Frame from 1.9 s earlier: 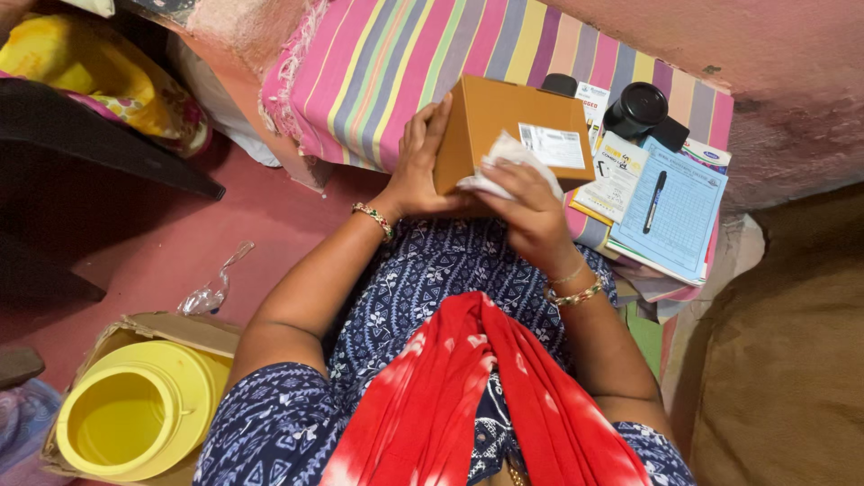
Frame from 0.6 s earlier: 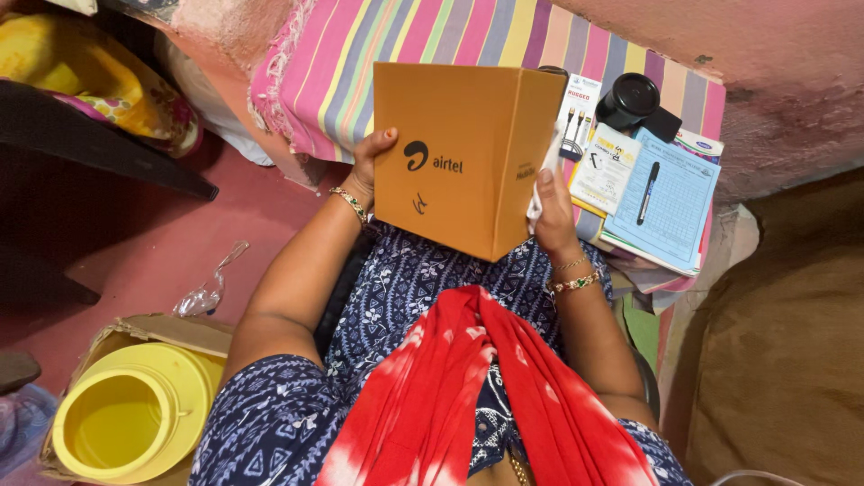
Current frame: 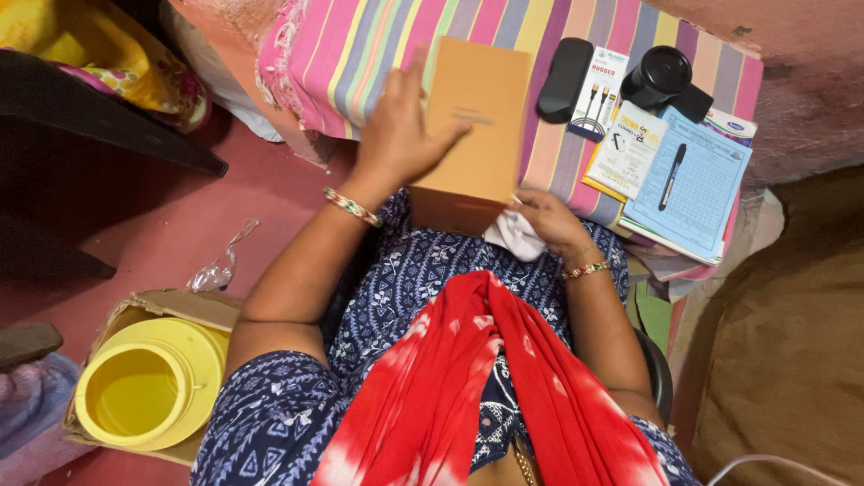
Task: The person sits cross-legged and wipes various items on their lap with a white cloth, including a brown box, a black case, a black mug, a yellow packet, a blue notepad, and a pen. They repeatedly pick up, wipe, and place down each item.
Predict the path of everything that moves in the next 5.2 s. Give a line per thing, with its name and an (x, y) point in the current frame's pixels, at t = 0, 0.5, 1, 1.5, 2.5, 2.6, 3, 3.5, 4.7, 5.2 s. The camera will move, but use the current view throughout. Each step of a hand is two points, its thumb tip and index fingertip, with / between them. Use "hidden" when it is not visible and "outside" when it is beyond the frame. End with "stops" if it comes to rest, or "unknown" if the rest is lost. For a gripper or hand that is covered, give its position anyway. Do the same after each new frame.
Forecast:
brown Airtel box: (470, 132) (501, 132) (496, 168) (501, 168) (423, 48) (444, 60) (461, 58) (474, 33) (469, 47) (462, 37)
white cloth: (514, 236) (515, 165) (528, 92) (531, 176) (502, 218) (501, 218) (499, 223) (484, 238) stops
left hand: (463, 129)/(415, 44) (484, 150)/(479, 85) (518, 196)/(494, 115) (433, 105)/(459, 127) (487, 60)/(496, 20) (507, 98)/(502, 69) (425, 139)/(461, 57) (486, 111)/(490, 35) (523, 130)/(509, 56) (509, 118)/(525, 80)
right hand: (514, 202)/(502, 197) (509, 208)/(496, 167) (520, 120)/(532, 68) (507, 264)/(520, 164) (514, 233)/(495, 215) (514, 235)/(496, 217) (515, 243)/(496, 223) (494, 250)/(479, 239) (489, 243)/(478, 233) (487, 244)/(480, 235)

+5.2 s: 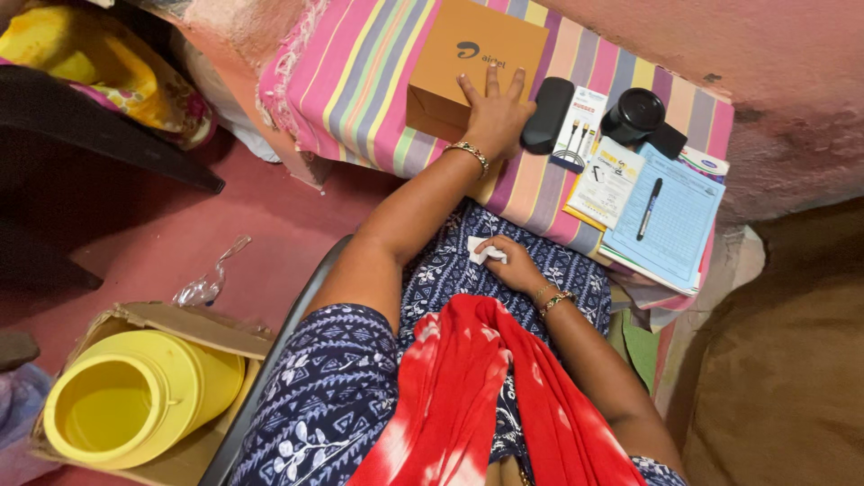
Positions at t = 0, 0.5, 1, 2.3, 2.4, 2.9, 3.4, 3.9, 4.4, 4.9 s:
brown Airtel box: (475, 68) (338, 46) (356, 72) stops
white cloth: (485, 250) (486, 250) (482, 251) (486, 249) (486, 248) (492, 254) (482, 250) (481, 251) (483, 242) (501, 275)
black glasses case: (547, 115) (547, 115) (553, 107) (421, 88) stops
white cable package: (579, 128) (579, 128) (579, 128) (579, 128) (579, 128) (586, 118) (546, 87) (365, 56) (362, 66) (362, 66)
left hand: (511, 143)/(526, 109) (373, 114)/(390, 66) (557, 151)/(522, 104) (526, 166)/(508, 130) (553, 172)/(527, 128) (588, 172)/(548, 134) (528, 141)/(510, 94) (377, 55)/(345, 35) (524, 168)/(529, 119) (563, 219)/(570, 203)
right hand: (486, 261)/(479, 252) (486, 263)/(479, 254) (483, 264)/(477, 255) (475, 263)/(479, 259) (473, 262)/(481, 260) (472, 269)/(466, 238) (471, 264)/(476, 260) (470, 265)/(477, 262) (469, 257)/(479, 255) (466, 261)/(465, 237)

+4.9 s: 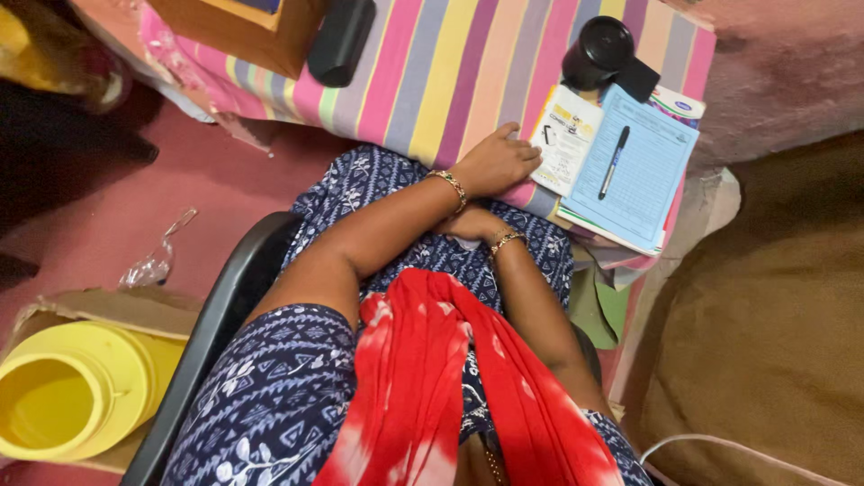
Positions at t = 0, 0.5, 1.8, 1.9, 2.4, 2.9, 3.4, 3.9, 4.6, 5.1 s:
white cloth: (466, 242) (444, 216) (475, 242) (452, 213) (450, 213) (458, 230) (608, 102) (607, 57) (528, 18) (575, 35)
white printed leaflet: (563, 139) (391, 82) (366, 106) (366, 106) (366, 106) hidden hidden hidden hidden hidden
yellow packet: (538, 170) (538, 170) (521, 123) (508, 110) (396, 75) (398, 66) (425, 65) stops
black mug: (598, 51) (598, 51) (598, 51) (598, 51) (598, 51) (598, 51) (628, 50) (603, 14) outside outside
small black square box: (639, 80) (639, 80) (639, 80) (639, 80) (639, 80) (639, 80) (639, 80) (639, 80) (639, 80) (655, 59)
left hand: (526, 179)/(533, 162) (389, 114)/(382, 114) (518, 174)/(515, 169) (495, 170)/(494, 162) (390, 121)/(389, 121) (411, 129)/(411, 102) (463, 218)/(495, 161) stops
right hand: (429, 229)/(427, 204) (433, 232)/(440, 228) (439, 230)/(440, 211) (438, 230)/(439, 218) (434, 229)/(442, 227) (442, 206)/(455, 227) (617, 88)/(645, 58) (598, 47)/(616, 34) (523, 12)/outside (642, 75)/(665, 74)

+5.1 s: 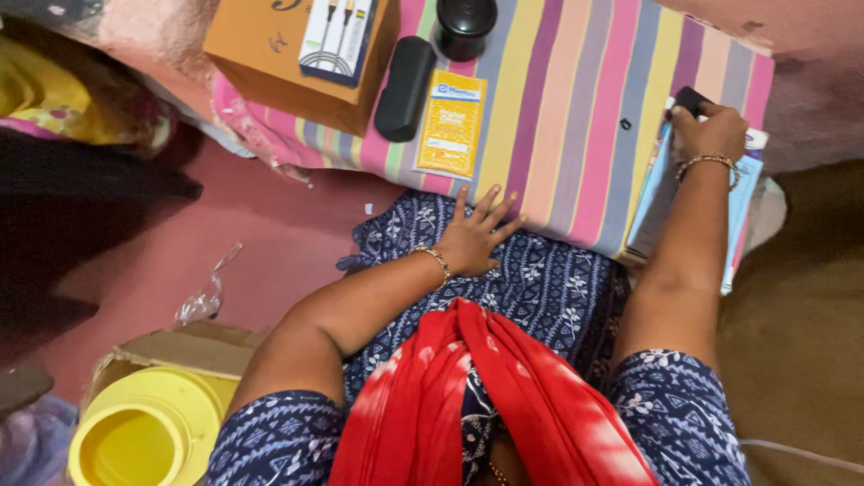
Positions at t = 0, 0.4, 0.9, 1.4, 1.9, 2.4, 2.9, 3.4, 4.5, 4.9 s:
white cloth: (603, 79) (640, 87) (581, 69) (483, 37) (613, 131) (624, 127) (517, 100) (705, 183) (571, 189) (717, 259)
small black square box: (691, 103) (630, 78) (564, 54) (459, 12) (448, 23) (448, 23) (448, 23) hidden hidden hidden
tiny black clip: (625, 124) (625, 124) (625, 124) (625, 124) (615, 122) (616, 123) (455, 83) stops
black pen: (670, 203) (670, 203) (670, 203) (670, 203) (670, 203) (670, 203) (670, 203) (676, 188) (470, 130) (470, 130)
right hand: (677, 114)/(703, 111) (618, 97)/(636, 84) (559, 71)/(586, 53) (457, 37)/(483, 1) (607, 119)/(621, 114) (618, 124)/(624, 124) (520, 83)/(527, 63) (680, 172)/(696, 181) (577, 173)/(571, 156) (721, 246)/(731, 236)

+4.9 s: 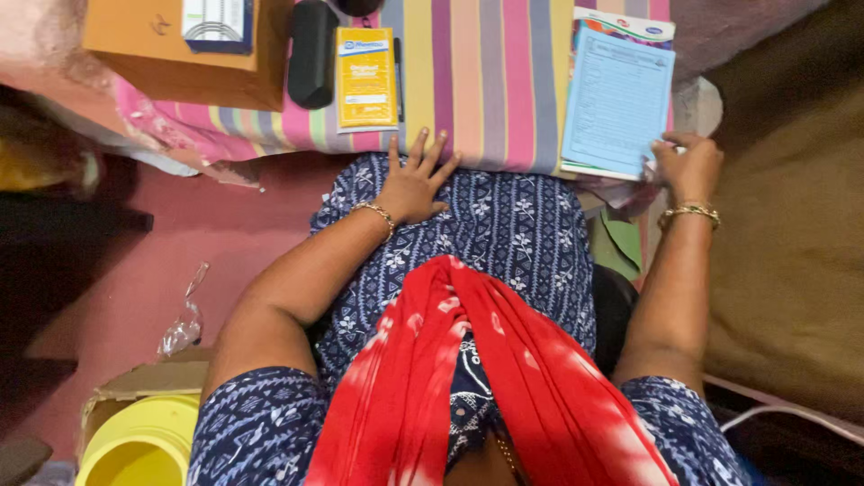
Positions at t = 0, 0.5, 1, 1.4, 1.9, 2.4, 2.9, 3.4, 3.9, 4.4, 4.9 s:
white cloth: (656, 165) (646, 168) (572, 159) (640, 189) (652, 194) (599, 161) (575, 170) (552, 178) (535, 191) (536, 190) (541, 180)
blue notepad: (618, 103) (611, 107) (511, 101) (460, 102) (460, 102) (460, 102) (460, 102) (460, 102) (481, 96) (470, 104) (437, 28)
colorful notebooks: (625, 30) (625, 30) (625, 30) (625, 30) (606, 103) (559, 36) (286, 44) (233, 45) (224, 45) stops
left hand: (448, 212)/(459, 155) (442, 212)/(454, 156) (442, 216)/(455, 160) (440, 213)/(455, 157) (443, 210)/(436, 156) (462, 119)/(463, 108) (239, 44)/(224, 32) (186, 43)/(121, 58) (458, 167)/(433, 128) (436, 145)/(439, 147) (383, 94)/(393, 81)
right hand: (656, 151)/(664, 140) (631, 162)/(651, 162) (568, 145)/(572, 131) (632, 168)/(664, 169) (651, 166)/(652, 168) (607, 129)/(606, 106) (566, 142)/(564, 124) (536, 159)/(560, 155) (516, 166)/(537, 143) (519, 171)/(526, 177) (533, 152)/(543, 160)

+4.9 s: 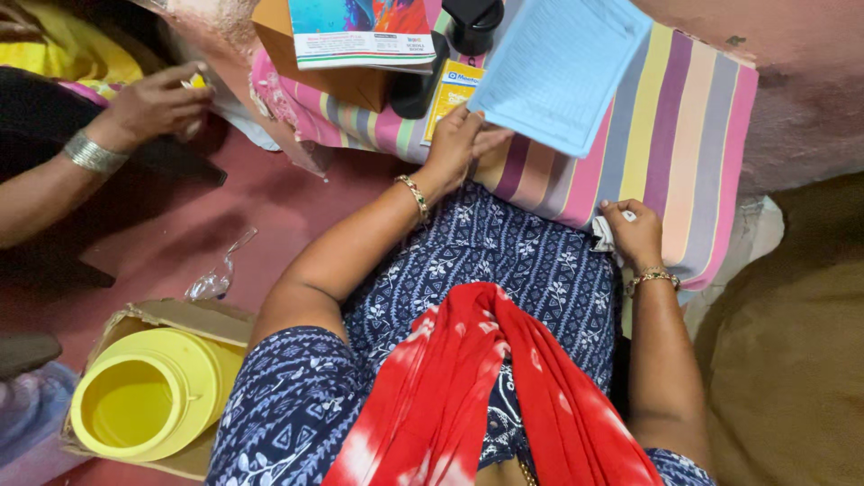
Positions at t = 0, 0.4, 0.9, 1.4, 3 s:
white cloth: (603, 232) (600, 231) (585, 121) (682, 171) (776, 210)
blue notepad: (560, 68) (364, 19) (366, 5) stops
left hand: (481, 114)/(493, 105) (362, 41)/(361, 30) (514, 203)/(514, 137) (503, 215)/(510, 148) (512, 225)/(535, 167)
right hand: (603, 203)/(609, 213) (600, 204)/(607, 214) (576, 126)/(601, 113) (672, 209)/(676, 184) (754, 237)/(762, 230)

